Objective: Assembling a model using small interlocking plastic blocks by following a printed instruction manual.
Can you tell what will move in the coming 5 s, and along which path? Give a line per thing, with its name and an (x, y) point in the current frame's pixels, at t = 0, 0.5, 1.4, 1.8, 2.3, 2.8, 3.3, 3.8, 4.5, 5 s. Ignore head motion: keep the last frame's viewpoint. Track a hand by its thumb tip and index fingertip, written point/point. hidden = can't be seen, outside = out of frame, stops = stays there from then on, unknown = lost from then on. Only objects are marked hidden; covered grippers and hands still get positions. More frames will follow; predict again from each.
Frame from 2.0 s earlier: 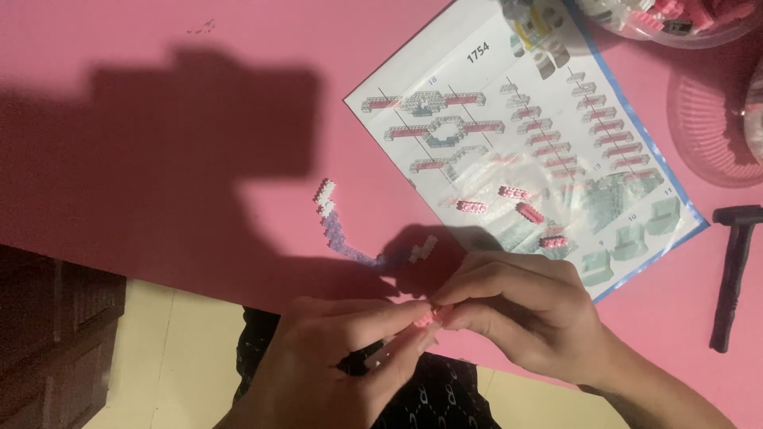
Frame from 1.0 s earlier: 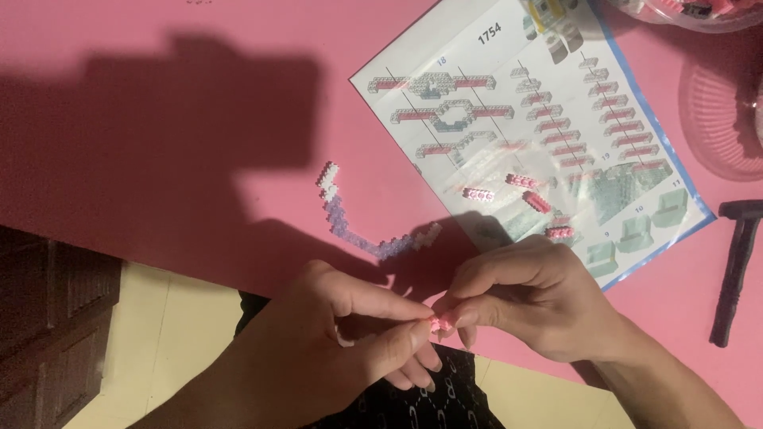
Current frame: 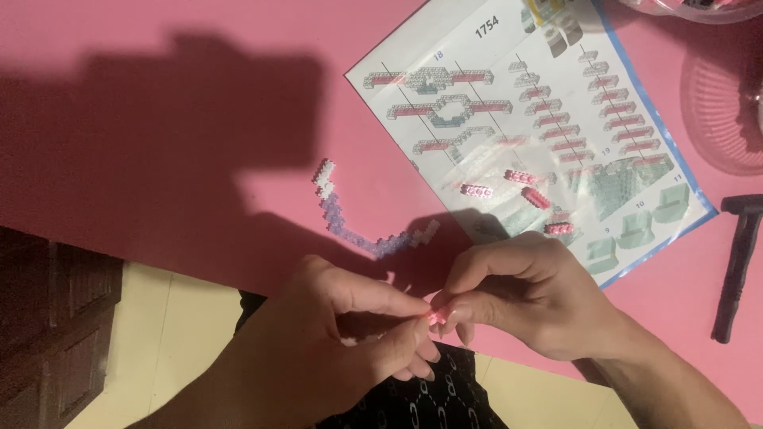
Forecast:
curved purple and white block assembly: (351, 238) (351, 238) (351, 238) (351, 238) (351, 238) (351, 238) (351, 238) (342, 224) (329, 242) (334, 260)
long pink block strip with white end: (435, 317) (423, 310) (401, 313) (416, 325) (420, 330) (431, 351) (465, 362) outside (505, 330) (436, 265)
left hand: (418, 329)/(438, 337) (424, 328)/(434, 324) (402, 328)/(408, 312) (413, 341)/(405, 313) (412, 344)/(405, 319) (429, 366)/(425, 343) (454, 374)/(459, 358) (420, 290)/(377, 233) (386, 280)/(373, 266) (388, 274)/(399, 252)
right hand: (457, 312)/(453, 309) (440, 309)/(436, 299) (415, 321)/(423, 297) (429, 329)/(429, 308) (432, 335)/(434, 318) (437, 356)/(450, 337) (473, 384)/(468, 342) outside (438, 263)/(452, 255) (437, 270)/(449, 255)

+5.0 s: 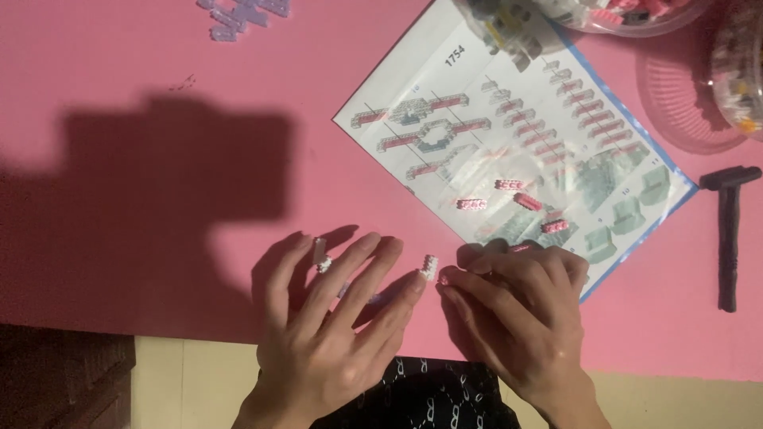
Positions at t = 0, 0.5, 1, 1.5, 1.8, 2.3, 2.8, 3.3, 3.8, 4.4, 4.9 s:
long pink block strip with white end: (445, 280) (441, 279) (441, 278) (441, 277) (450, 279) (465, 284) (447, 278) (456, 276) (473, 241) (462, 231) (463, 231)
left hand: (401, 297)/(408, 274) (402, 303)/(408, 277) (404, 302)/(409, 279) (402, 301)/(408, 279) (403, 302)/(406, 276) (405, 300)/(408, 278) (403, 302)/(393, 284) (422, 311)/(400, 283) (414, 274)/(390, 259) (406, 263)/(386, 249) (411, 263)/(386, 250)
right hand: (447, 285)/(456, 270) (445, 289)/(451, 268) (440, 287)/(450, 267) (441, 284)/(451, 266) (433, 277)/(443, 267) (443, 294)/(443, 281) (443, 283)/(460, 262) (460, 287)/(473, 271) (527, 235)/(512, 181) (523, 227)/(486, 171) (527, 226)/(490, 170)

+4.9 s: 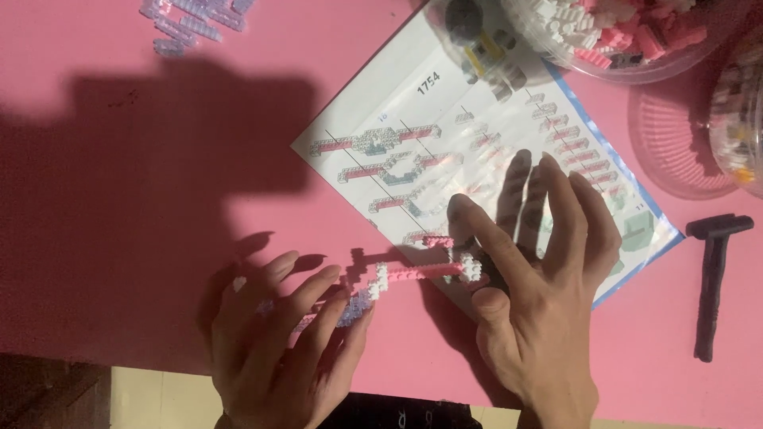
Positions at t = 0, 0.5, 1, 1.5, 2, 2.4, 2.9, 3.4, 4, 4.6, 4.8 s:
curved purple and white block assembly: (300, 323) (301, 331) (292, 373) (257, 397) (255, 397) (256, 391) (243, 291) (213, 264) (232, 280) (234, 269) (224, 268)
long pink block strip with white end: (427, 272) (431, 278) (449, 397) outside outside outside (364, 345) (356, 275) (364, 280) (360, 300) (361, 317)
left hand: (370, 301)/(341, 289) (368, 318)/(339, 297) (314, 344)/(325, 319) (254, 360)/(308, 362) (174, 359)/(293, 331) outside/(252, 348) (283, 294)/(276, 285) (265, 289)/(259, 268) (416, 358)/(369, 259) (404, 359)/(388, 289) (401, 355)/(370, 293)
right hand: (483, 291)/(461, 208) (513, 301)/(496, 221) outside/(445, 350) outside/(469, 341) outside/(480, 285) outside/(492, 287) (536, 394)/(519, 292) (534, 375)/(516, 292) (514, 383)/(519, 301) (565, 395)/(560, 334) (580, 362)/(591, 328)

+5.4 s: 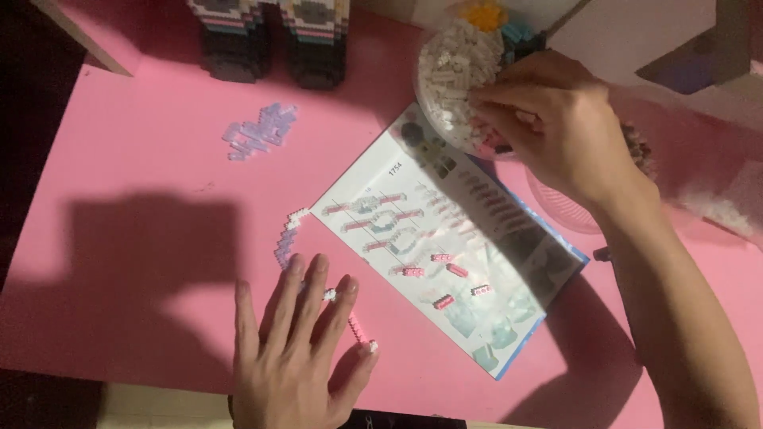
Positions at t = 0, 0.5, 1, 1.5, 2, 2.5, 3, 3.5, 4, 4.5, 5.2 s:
curved purple and white block assembly: (286, 261) (281, 270) (280, 273) (291, 262) (282, 275) (292, 250) (313, 244) (316, 242) stops
small white brick: hidden hidden hidden (393, 346) (384, 325) (386, 326) (386, 325) (377, 329) stops
left hand: (371, 347)/(344, 277) (362, 342)/(335, 285) (365, 339)/(332, 287) (368, 353)/(341, 281) (383, 357)/(337, 291) (373, 355)/(346, 282) (378, 364)/(351, 277) (378, 361)/(356, 277) (379, 359)/(357, 276) (380, 358)/(358, 278) (379, 363)/(360, 282)
right hand: (488, 109)/(484, 97) (474, 108)/(478, 94) (523, 99)/(514, 89) (407, 346)/(401, 337) (396, 342)/(383, 306) (394, 344)/(383, 311) (398, 341)/(392, 309) (386, 341)/(381, 315) stops

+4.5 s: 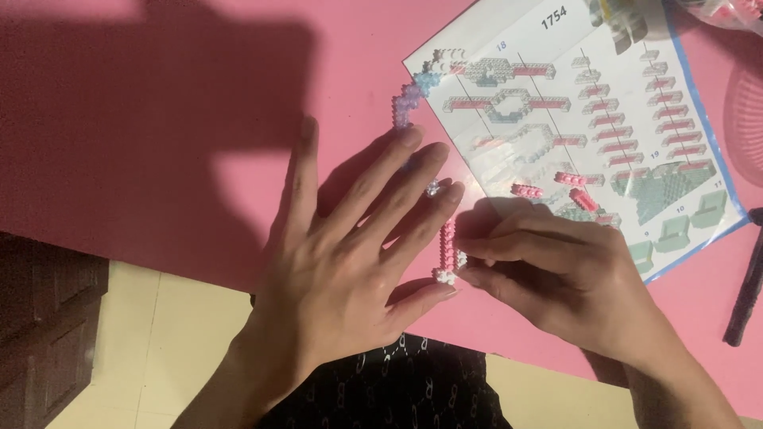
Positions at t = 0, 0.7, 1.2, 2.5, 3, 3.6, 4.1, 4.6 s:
curved purple and white block assembly: (401, 123) (401, 125) (402, 124) (402, 121) (397, 123) (396, 122) (384, 126) (351, 147)
long pink block strip with white end: (447, 244) (447, 245) (447, 244) (453, 245) (452, 246) (449, 237) (451, 240) (458, 227)
small black hammer: (750, 280) (750, 280) (750, 280) outside (505, 310) (489, 304) outside outside
small white brick: (460, 259) (460, 259) (456, 259) (464, 260) (461, 259) (461, 254) (465, 253) (476, 239)
left hand: (457, 296)/(449, 189) (453, 300)/(451, 196) (457, 294)/(448, 196) (458, 293)/(452, 192) (461, 292)/(447, 192) (456, 300)/(449, 193) (459, 292)/(448, 185) (463, 270)/(437, 184)
right hand: (473, 276)/(471, 248) (471, 276)/(471, 250) (471, 271)/(466, 249) (741, 340)/(740, 336) (563, 368)/(572, 360) (538, 362)/(535, 346) (758, 352)/(752, 344) (743, 342)/(743, 352)

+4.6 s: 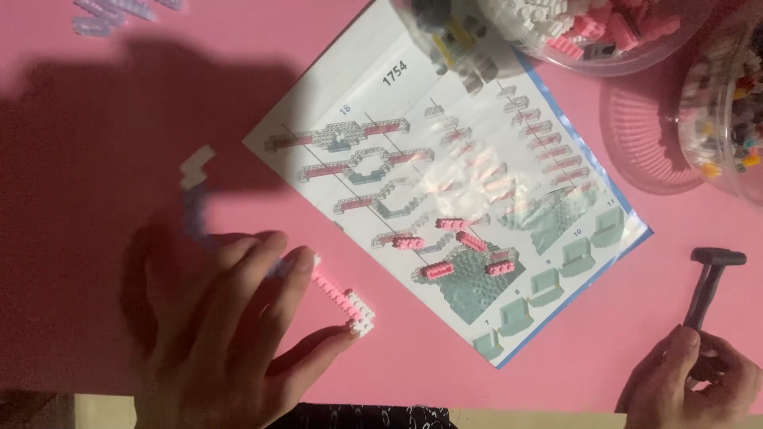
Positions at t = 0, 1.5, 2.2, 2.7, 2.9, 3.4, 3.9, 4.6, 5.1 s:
curved purple and white block assembly: (199, 236) (183, 275) (190, 252) (221, 249) (227, 262) (235, 275) (258, 271) (264, 266) (271, 263)
long pink block strip with white end: (337, 294) (327, 333) (324, 327) (314, 359) (314, 369) (315, 367) (333, 365) (337, 362) (345, 362)
small black hammer: (703, 298) hidden (693, 314) stops
small white brick: (358, 305) (352, 344) (345, 343) (329, 377) (329, 387) (330, 388) (345, 387) (349, 384) (358, 382)
small white brick: hidden hidden hidden (356, 341) (341, 351) (347, 348) (348, 352) (350, 352) (356, 349)
left hand: (353, 336)/(303, 257) (298, 325)/(273, 296) (277, 307)/(281, 282) (281, 330)/(283, 298) (290, 338)/(285, 316) (344, 406)/(290, 322) (362, 411)/(313, 316) (368, 415)/(321, 316) (374, 413)/(327, 317)
right hand: (683, 342)/(686, 352) (555, 31)/outside (480, 298)/(456, 263) (355, 331)/(349, 322) (351, 325)/(339, 314) (362, 374)/(343, 331) (359, 374)/(351, 337) (359, 380)/(356, 345) (368, 376)/(360, 342)

